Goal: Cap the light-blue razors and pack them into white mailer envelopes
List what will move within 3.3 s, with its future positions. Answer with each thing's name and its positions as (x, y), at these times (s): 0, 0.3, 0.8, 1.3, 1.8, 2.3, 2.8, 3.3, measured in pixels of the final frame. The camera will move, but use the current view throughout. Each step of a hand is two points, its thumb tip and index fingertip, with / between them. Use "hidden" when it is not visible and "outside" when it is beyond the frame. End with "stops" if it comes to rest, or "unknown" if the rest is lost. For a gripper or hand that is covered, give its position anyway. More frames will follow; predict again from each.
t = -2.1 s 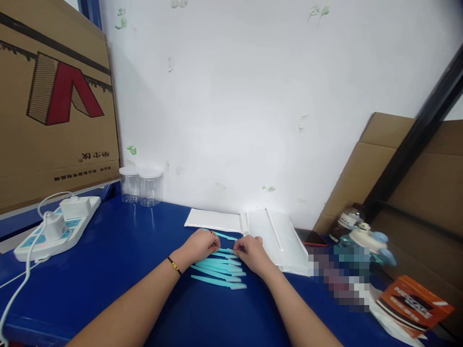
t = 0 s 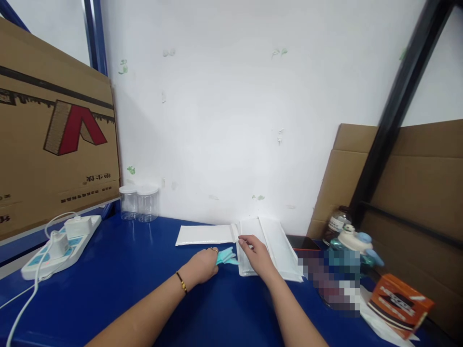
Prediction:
bunch of light-blue razors: (224, 256) (246, 246) (245, 252) (264, 242) (265, 242) (264, 234) (258, 244) (222, 202)
white mailer envelope: (207, 234) (207, 234) (207, 234) (206, 235) (202, 249) (203, 274) (196, 266) (197, 237)
left hand: (215, 264)/(218, 258) (246, 255)/(248, 242) (243, 280)/(240, 239) (216, 248)/(216, 224) (206, 265)/(222, 233) (212, 278)/(224, 231) (212, 279)/(227, 240) (209, 237)/(199, 208)
right hand: (241, 240)/(238, 237) (233, 251)/(241, 225) (238, 240)/(236, 243) (263, 225)/(263, 227) (265, 226)/(263, 228) (267, 220)/(264, 227) (256, 228)/(255, 236) (213, 194)/(210, 203)

